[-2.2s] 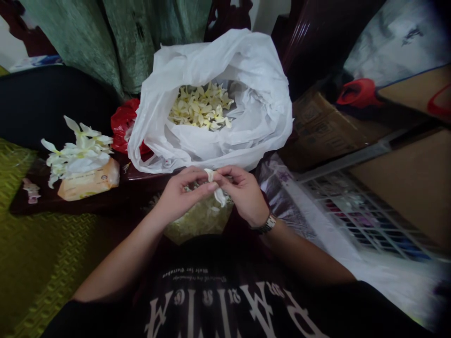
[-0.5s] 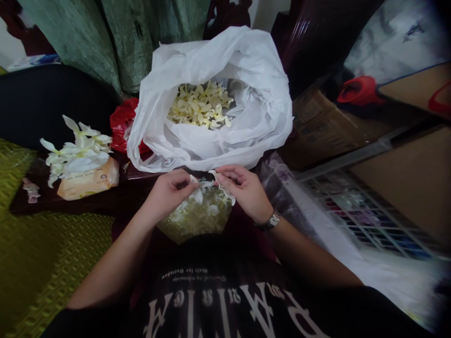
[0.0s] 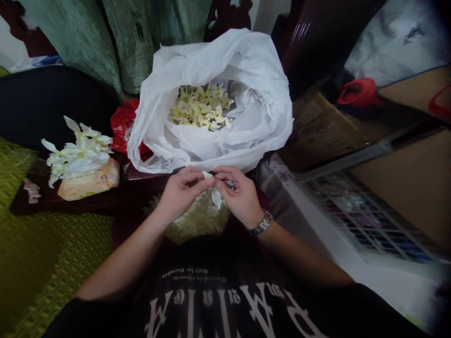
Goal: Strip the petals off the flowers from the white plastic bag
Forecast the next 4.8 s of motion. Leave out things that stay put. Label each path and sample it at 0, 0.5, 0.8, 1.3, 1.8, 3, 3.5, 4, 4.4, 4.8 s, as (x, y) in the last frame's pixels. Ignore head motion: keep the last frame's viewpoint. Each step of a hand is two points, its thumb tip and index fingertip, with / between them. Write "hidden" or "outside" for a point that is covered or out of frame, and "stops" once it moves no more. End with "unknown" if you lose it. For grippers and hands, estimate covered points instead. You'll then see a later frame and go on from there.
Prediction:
pale yellow layered flower: hidden hidden hidden hidden hidden hidden (216, 154) (210, 154) (205, 154) (209, 163)
left hand: (214, 182)/(211, 186) (210, 181)/(199, 191) (204, 177)/(197, 184) (197, 119)/(197, 117) (195, 116)/(194, 112) (217, 117)/(213, 110) (225, 129)/(226, 98) (227, 136)/(226, 108) (197, 132)/(209, 135) (204, 142)/(205, 140)
right hand: (212, 180)/(213, 171) (206, 182)/(204, 181) (207, 189)/(204, 190) (206, 197)/(202, 185) (222, 192)/(214, 187) (207, 139)/(206, 135) (230, 131)/(207, 119) (234, 127)/(211, 120) (210, 148)/(208, 140) (208, 152)/(210, 135)

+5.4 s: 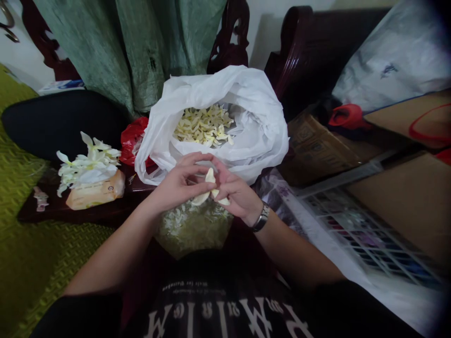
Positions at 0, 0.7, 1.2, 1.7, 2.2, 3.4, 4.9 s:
pale yellow layered flower: (210, 189) (205, 198) (205, 192) (196, 193) (197, 195) (199, 200) (200, 202)
left hand: (215, 186)/(218, 177) (141, 148)/(140, 147) (137, 144)/(132, 136) (204, 190)/(191, 197) (205, 191)/(192, 194) (207, 197)/(194, 200) (209, 193)/(197, 193)
right hand: (217, 197)/(204, 154) (207, 203)/(207, 216) (209, 195)/(207, 208) (200, 201)/(197, 206) (199, 200)/(198, 203) (200, 203)/(197, 203) (205, 199)/(202, 196)

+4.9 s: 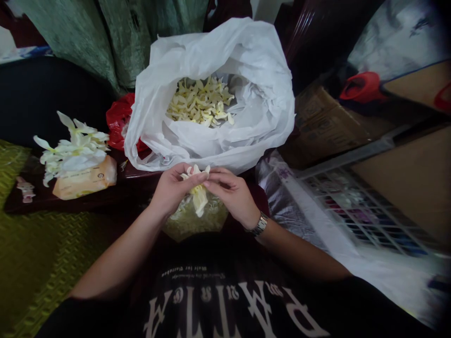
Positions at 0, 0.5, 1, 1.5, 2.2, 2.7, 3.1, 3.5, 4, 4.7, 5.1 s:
pale yellow layered flower: (198, 188) (186, 187) (195, 194) (180, 191) (182, 196) (190, 195) (190, 195) (192, 196) (194, 192) (197, 190) (193, 189)
left hand: (207, 177)/(194, 178) (190, 169)/(179, 172) (212, 189)/(196, 186) (188, 176)/(179, 179) (193, 172)/(190, 173) (205, 182)/(200, 184) (209, 184)/(197, 186) (206, 183)/(196, 186) (205, 182)/(196, 184) (208, 184)/(192, 186) (201, 180)/(190, 183)
right hand: (204, 184)/(200, 181) (226, 166)/(224, 168) (201, 178)/(200, 180) (233, 162)/(231, 169) (215, 178)/(214, 168) (201, 185)/(202, 188) (202, 187)/(198, 185) (204, 185)/(202, 182) (203, 189)/(198, 185) (205, 187)/(202, 184) (217, 174)/(215, 177)

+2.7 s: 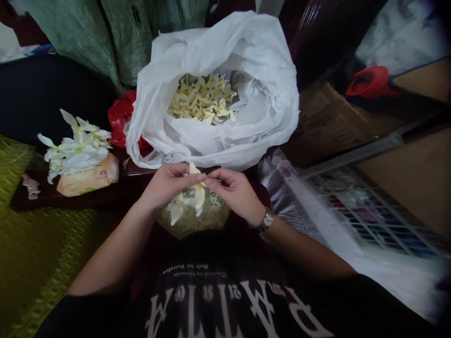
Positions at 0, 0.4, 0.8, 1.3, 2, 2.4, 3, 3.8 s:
pale yellow layered flower: (192, 192) (192, 192) (193, 193) (195, 190) (199, 187) (195, 187) (193, 188) (213, 190)
left hand: (206, 179)/(201, 181) (210, 181)/(199, 184) (208, 180)/(198, 183) (206, 179)/(198, 181) (210, 181)/(193, 183) (202, 178)/(191, 180) (197, 174)/(187, 182) (204, 175)/(191, 182)
right hand: (203, 182)/(204, 185) (203, 184)/(199, 182) (206, 182)/(203, 180) (204, 186)/(200, 183) (206, 185)/(203, 181) (219, 172)/(217, 175) (224, 167)/(220, 170) (219, 172)/(214, 174)

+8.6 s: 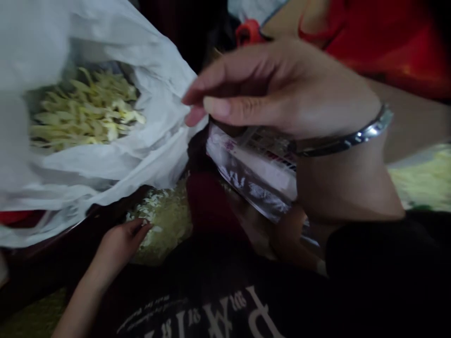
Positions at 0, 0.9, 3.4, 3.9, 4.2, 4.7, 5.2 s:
pale yellow three-petaled flower: hidden hidden hidden (102, 198) (90, 207) (74, 216) (73, 224)
right hand: (214, 97)/(187, 99) (103, 226)/(102, 214) (89, 180)/(39, 210) (81, 175)/(77, 153) (54, 188)/(50, 151) (52, 213)/(69, 205) (59, 224)/(76, 211)

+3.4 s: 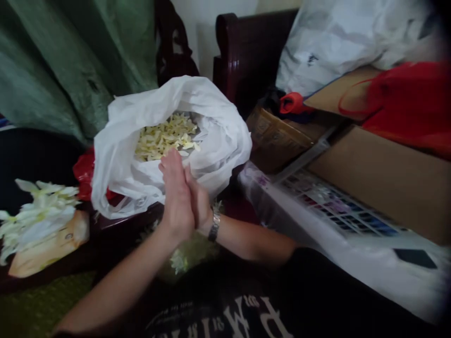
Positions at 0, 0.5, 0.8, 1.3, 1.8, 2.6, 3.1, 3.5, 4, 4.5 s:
pale yellow three-petaled flower: hidden (178, 195) (175, 199) (166, 201) (162, 206) (163, 207) (164, 207) (166, 206) (163, 207) (162, 208)
left hand: (177, 182)/(175, 148) (159, 184)/(160, 174) (169, 195)/(172, 193) (159, 196)/(163, 190) (160, 198)/(154, 208) (164, 201)/(155, 208) (166, 200)/(159, 205) (167, 200)/(160, 205) (167, 199)/(161, 202) (165, 199)/(162, 201)
right hand: (177, 181)/(149, 192) (176, 177)/(172, 163) (170, 181)/(167, 160) (163, 195)/(164, 194) (162, 203)/(164, 199) (165, 203)/(168, 200) stops

